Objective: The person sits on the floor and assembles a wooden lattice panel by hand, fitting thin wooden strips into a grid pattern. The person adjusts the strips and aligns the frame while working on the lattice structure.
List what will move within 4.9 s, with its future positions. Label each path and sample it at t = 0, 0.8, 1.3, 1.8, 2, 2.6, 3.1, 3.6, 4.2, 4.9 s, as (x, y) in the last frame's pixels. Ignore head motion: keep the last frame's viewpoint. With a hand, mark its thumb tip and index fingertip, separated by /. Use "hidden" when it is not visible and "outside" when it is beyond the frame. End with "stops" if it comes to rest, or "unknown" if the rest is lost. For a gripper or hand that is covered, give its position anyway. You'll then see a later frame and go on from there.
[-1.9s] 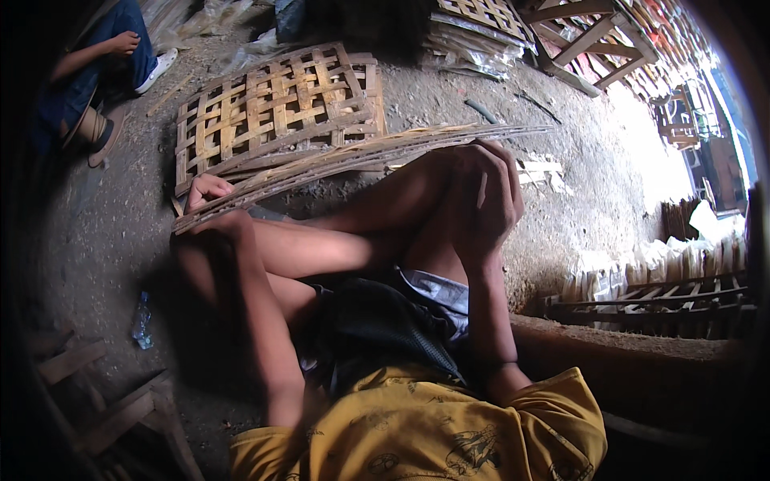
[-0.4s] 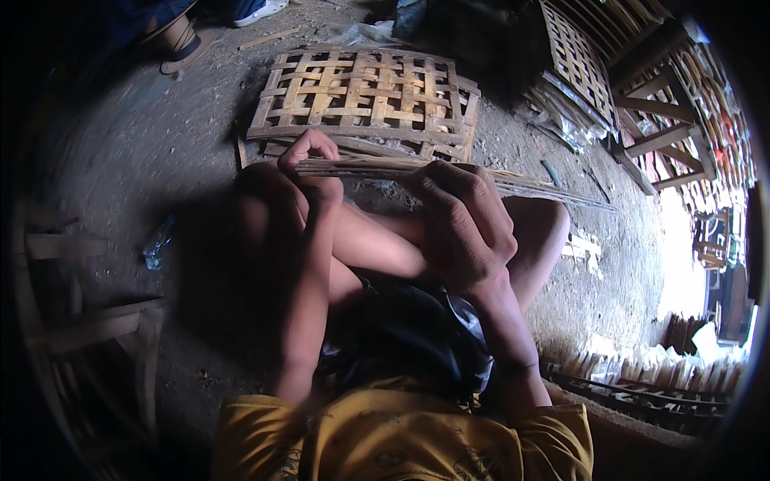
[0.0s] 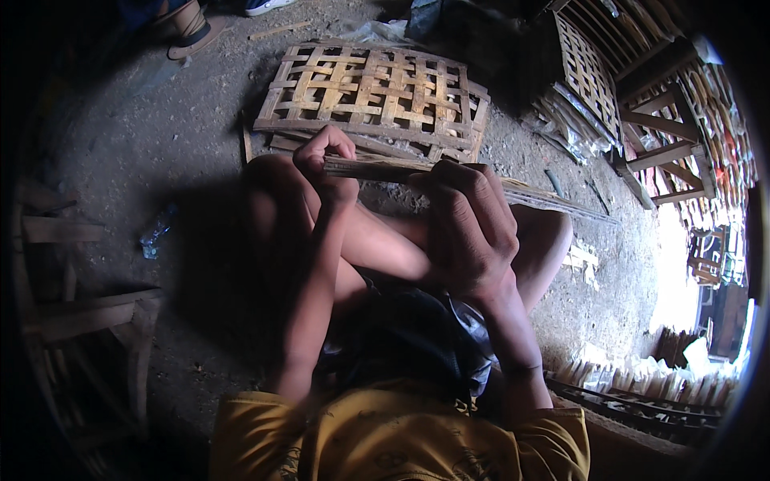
woven bamboo lattice panel: (443, 178) (459, 171) (469, 182) (459, 183) (454, 181) (457, 180) (457, 167) (466, 170) (454, 166) (464, 165)
left hand: (325, 145)/(347, 164) (323, 142)/(326, 153) (319, 135)/(329, 156) (316, 146)/(332, 157) (298, 158)/(334, 156) (311, 134)/(327, 155) (321, 143)/(316, 151) (314, 135)/(317, 156) (311, 134)/(315, 155) (310, 137)/(311, 155)
right hand: (435, 206)/(425, 174) (539, 208)/(533, 190) (486, 222)/(491, 183) (469, 218)/(467, 190) (460, 226)/(457, 194) (484, 236)/(481, 197) (586, 201)/(581, 183) (519, 202)/(519, 184) (501, 208)/(501, 162) (562, 190)/(559, 180)

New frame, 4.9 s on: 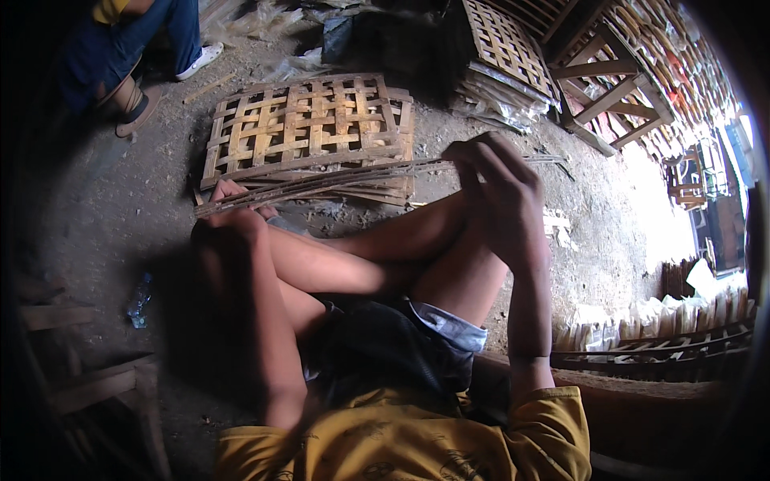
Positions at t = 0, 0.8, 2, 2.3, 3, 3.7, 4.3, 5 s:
left hand: (239, 186)/(243, 203) (242, 188)/(244, 204) (226, 184)/(241, 202) (232, 189)/(240, 200) (221, 192)/(226, 208) (188, 215)/(226, 205) (197, 193)/(217, 180) (204, 186)/(236, 188)
right hand: (465, 165)/(456, 156) (411, 189)/(402, 170) (506, 153)/(501, 142) (492, 154)/(484, 146) (480, 153)/(471, 145) (465, 155)/(453, 136) (451, 165)/(442, 143) (452, 152)/(442, 139)

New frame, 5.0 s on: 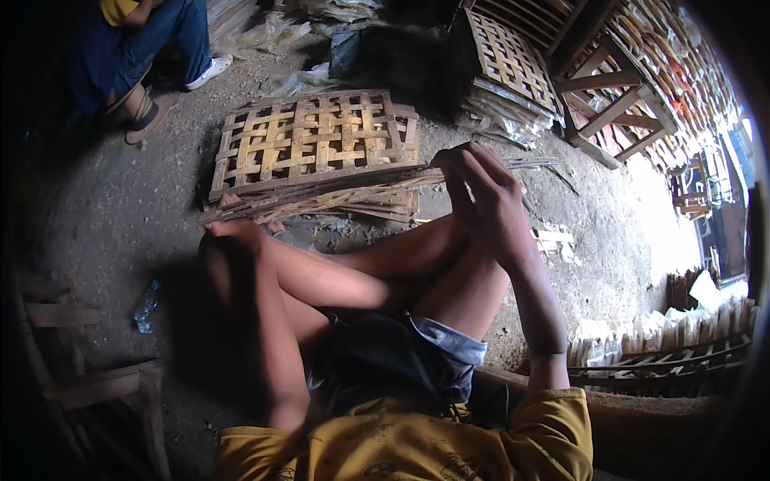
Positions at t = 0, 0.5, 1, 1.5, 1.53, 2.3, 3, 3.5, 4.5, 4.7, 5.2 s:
left hand: (212, 200)/(243, 204) (206, 200)/(245, 207) (201, 204)/(231, 195) (232, 197)/(222, 199) (231, 197)/(221, 199) (207, 199)/(223, 196) (213, 197)/(227, 196) (190, 214)/(208, 195) (194, 216)/(222, 187) (199, 211)/(230, 185) (186, 218)/(217, 190)
right hand: (450, 173)/(441, 162) (432, 185)/(423, 171) (453, 194)/(424, 178) (548, 168)/(537, 163) (550, 165)/(541, 159) (470, 189)/(464, 177) (466, 192)/(453, 167) (517, 160)/(514, 154) (489, 168)/(487, 160) (487, 168)/(484, 160) (466, 176)/(461, 162)

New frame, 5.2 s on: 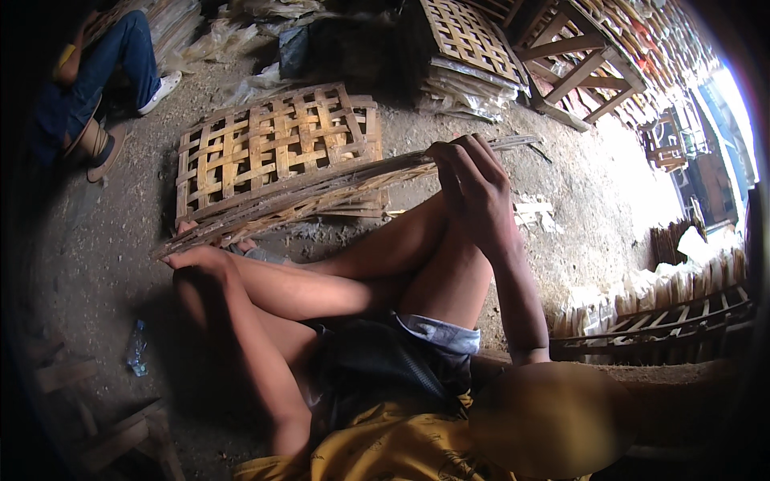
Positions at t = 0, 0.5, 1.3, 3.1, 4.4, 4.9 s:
left hand: (154, 258)/(179, 220) (154, 250)/(169, 226) (156, 250)/(163, 232) (153, 265)/(180, 225) (146, 261)/(160, 228) (156, 257)/(171, 223)
right hand: (433, 166)/(425, 152) (484, 147)/(474, 133) (505, 153)/(502, 140) (484, 145)/(483, 136) (473, 154)/(484, 138) (491, 164)/(495, 151)

